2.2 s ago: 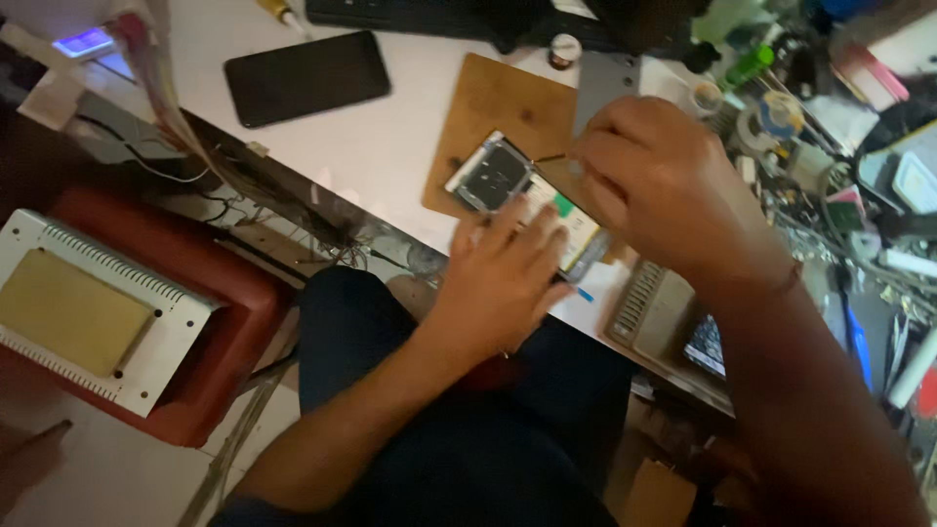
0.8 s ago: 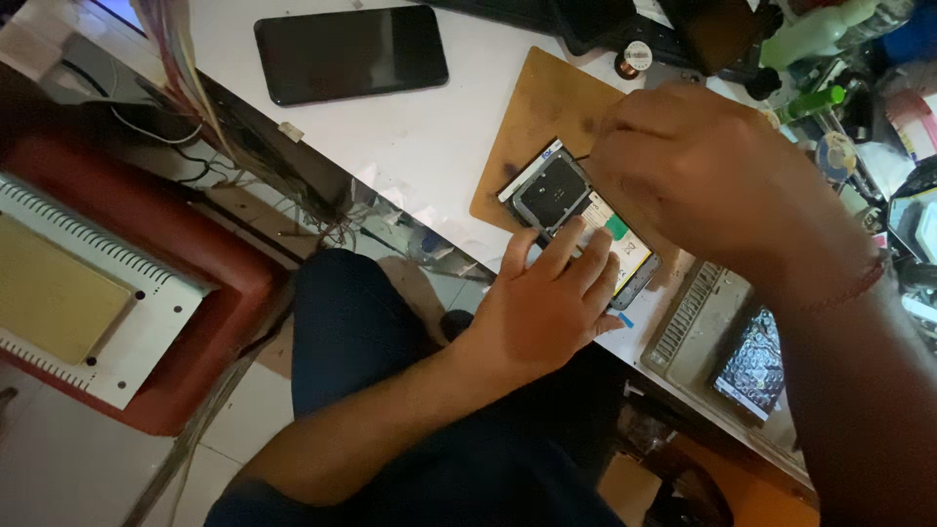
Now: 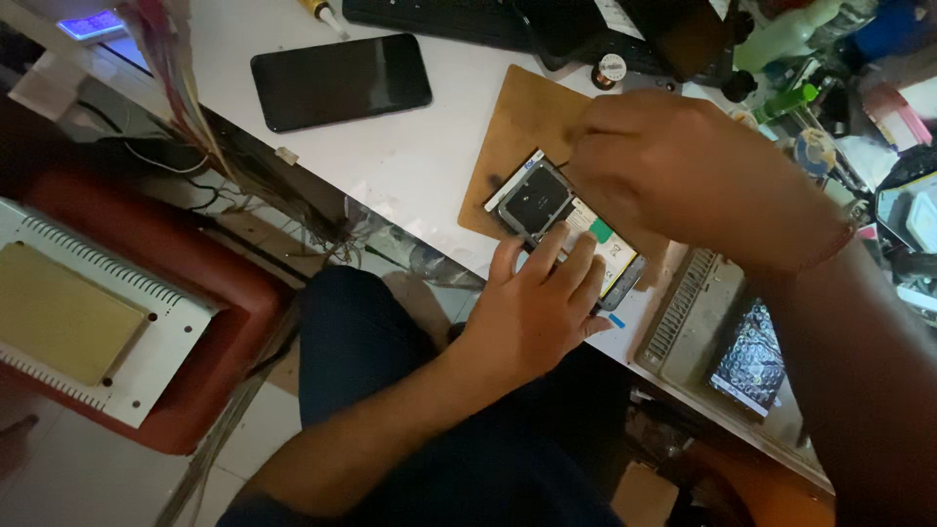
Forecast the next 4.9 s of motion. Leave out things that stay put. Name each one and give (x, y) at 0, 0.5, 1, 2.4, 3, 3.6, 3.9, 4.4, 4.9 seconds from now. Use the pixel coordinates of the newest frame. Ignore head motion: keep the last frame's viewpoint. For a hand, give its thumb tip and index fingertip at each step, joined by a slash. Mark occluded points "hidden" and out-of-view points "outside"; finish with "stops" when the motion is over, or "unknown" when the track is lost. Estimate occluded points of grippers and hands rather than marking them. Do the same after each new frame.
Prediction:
thin precision screwdriver: (568, 164) (567, 167) (662, 188) (693, 197) (686, 208) (696, 199) (686, 202) (650, 181) (578, 157)
left hand: (604, 323)/(596, 259) (605, 324)/(597, 259) (555, 266)/(556, 242) (587, 192)/(591, 205) (599, 206)/(597, 217) (604, 209)/(598, 207) (593, 206)/(595, 210) (597, 256)/(584, 174) (608, 325)/(604, 268)
right hand: (616, 162)/(596, 174) (613, 162)/(590, 170) (684, 184)/(674, 178) (721, 192)/(706, 188) (718, 208)/(696, 204) (730, 199)/(704, 189) (718, 206)/(694, 193) (674, 181)/(664, 187) (585, 156)/(597, 176)

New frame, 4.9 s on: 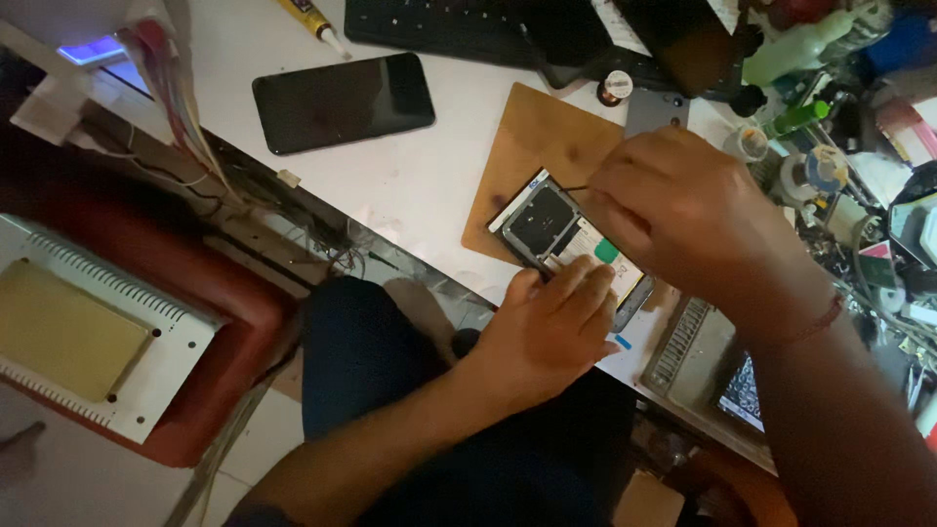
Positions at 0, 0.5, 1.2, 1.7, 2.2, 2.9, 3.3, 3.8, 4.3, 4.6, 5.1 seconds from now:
thin precision screwdriver: (583, 187) (567, 188) (566, 187) hidden hidden (792, 410) (800, 404) (769, 396) (709, 352) (707, 321) (694, 327)
left hand: (613, 350)/(609, 293) (611, 349)/(606, 296) (610, 353)/(605, 302) (606, 349)/(605, 300) (613, 352)/(607, 304) (642, 352)/(642, 322) (722, 380)/(722, 356) (722, 380)/(709, 373) (634, 340)/(634, 340) (614, 318)/(614, 320) (612, 313)/(616, 321)
right hand: (591, 187)/(602, 207) (617, 197)/(607, 189) (618, 184)/(585, 170) (626, 181)/(603, 178) (627, 183)/(616, 182) (795, 403)/(792, 397) (795, 400)/(799, 396) (791, 403)/(785, 398) (737, 348)/(721, 354) (723, 328)/(710, 323) (723, 327)/(710, 333)

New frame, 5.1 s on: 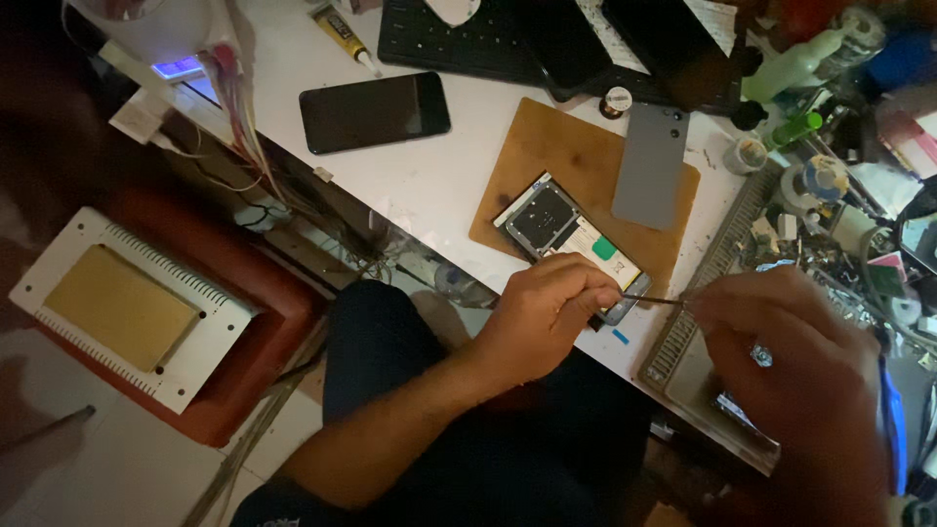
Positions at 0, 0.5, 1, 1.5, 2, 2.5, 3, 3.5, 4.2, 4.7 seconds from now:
thin precision screwdriver: (684, 303) (651, 239) (566, 207) (561, 206) (561, 204) (562, 203) (563, 202) (564, 203) (562, 204) hidden
left hand: (606, 288)/(611, 298) (624, 333)/(611, 273) (628, 358)/(609, 297) (620, 368)/(610, 301) (617, 371)/(609, 302) (624, 367)/(610, 305) (626, 361)/(607, 304) (629, 361)/(606, 304) (630, 363)/(605, 304) (619, 371)/(606, 309)
right hand: (711, 304)/(697, 308) (672, 245)/(661, 245) (585, 197)/(576, 208) (577, 196)/(570, 206) (580, 204)/(567, 202) (576, 196)/(575, 200) (585, 200)/(574, 204) (582, 203)/(568, 201) (581, 198)/(570, 204) (604, 216)/(553, 181)

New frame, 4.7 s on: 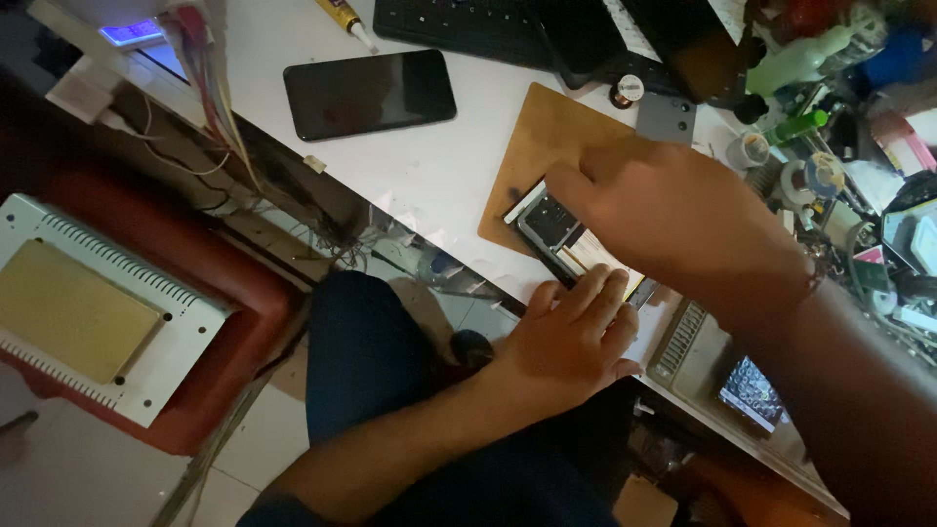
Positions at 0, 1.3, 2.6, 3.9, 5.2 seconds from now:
thin precision screwdriver: hidden hidden hidden (770, 388) (729, 333)
left hand: (631, 370)/(622, 309) (635, 368)/(623, 310) (639, 370)/(625, 312) (673, 353)/(669, 316) (670, 374)/(662, 290)
right hand: (627, 215)/(574, 176) (628, 220)/(564, 166) (631, 198)/(592, 177) (772, 393)/(776, 385) (756, 343)/(740, 336)

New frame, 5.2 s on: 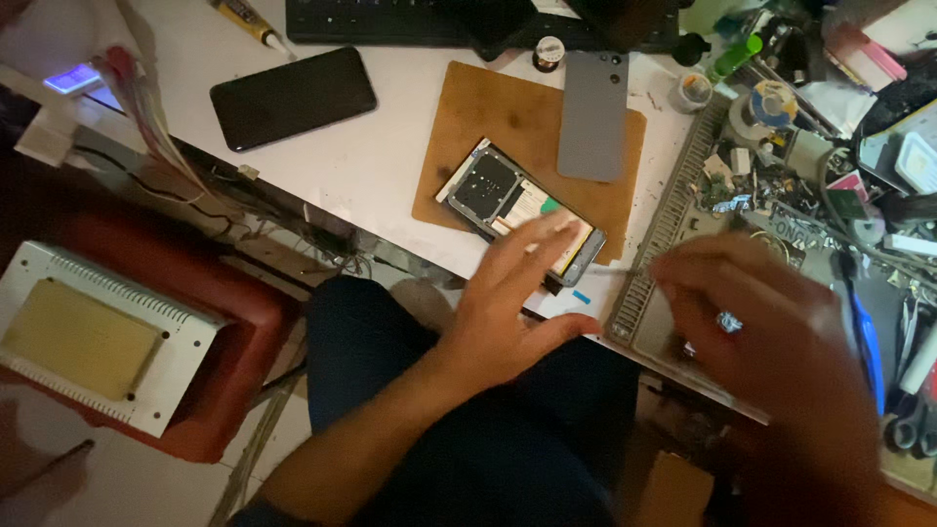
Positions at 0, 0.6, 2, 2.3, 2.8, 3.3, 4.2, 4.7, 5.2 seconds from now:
thin precision screwdriver: (644, 272) (484, 177) hidden hidden hidden hidden (697, 263) (716, 311) (728, 332)
left hand: (598, 323)/(577, 239) (586, 333)/(568, 259) (585, 328)/(555, 260) (581, 332)/(559, 259) (582, 327)/(558, 262) (582, 330)/(557, 265) (581, 328)/(575, 276) (617, 307)/(627, 280) (670, 324)/(668, 309)
right hand: (672, 279)/(654, 274) (494, 154)/(495, 173) (513, 160)/(443, 119) (481, 182)/(452, 140) (511, 163)/(482, 159) (502, 159)/(484, 147) (716, 262)/(703, 268) (727, 314)/(729, 309) (758, 328)/(749, 321)

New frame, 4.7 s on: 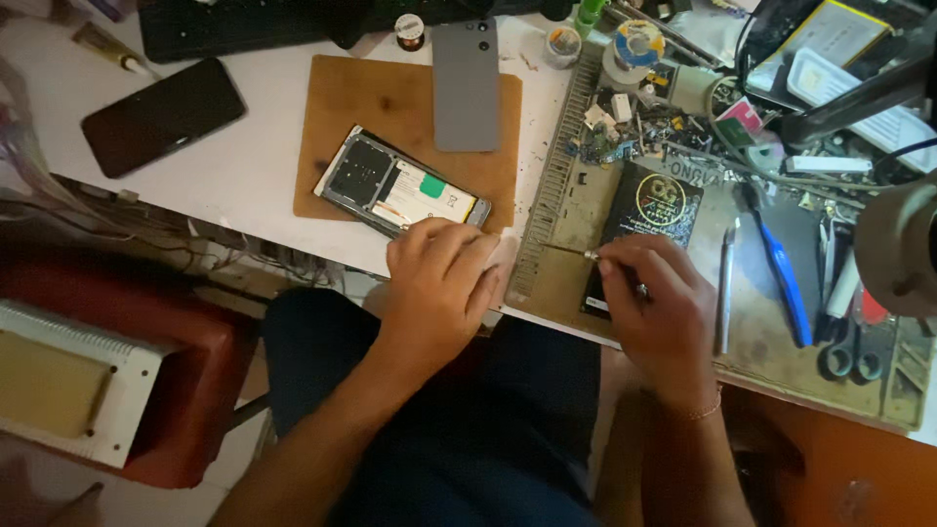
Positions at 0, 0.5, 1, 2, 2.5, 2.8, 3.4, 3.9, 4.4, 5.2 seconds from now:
thin precision screwdriver: (593, 255) (603, 273) (546, 290) (479, 190) (475, 189) (472, 191) (470, 192) (469, 190) (469, 190) (463, 196)
left hand: (498, 267)/(499, 238) (533, 274)/(531, 260) (484, 288)/(486, 291) (438, 241)/(434, 229) (441, 248)/(434, 225) (444, 255)/(435, 226) (441, 246)/(433, 228) (435, 240)/(429, 228) stops
right hand: (604, 256)/(603, 251) (627, 264)/(622, 260) (565, 303)/(557, 300) (505, 190)/(499, 207) (498, 188)/(492, 204) (495, 189)/(489, 204) (495, 188)/(487, 206) (491, 189)/(485, 202) (489, 189)/(484, 202) (507, 201)/(452, 165)

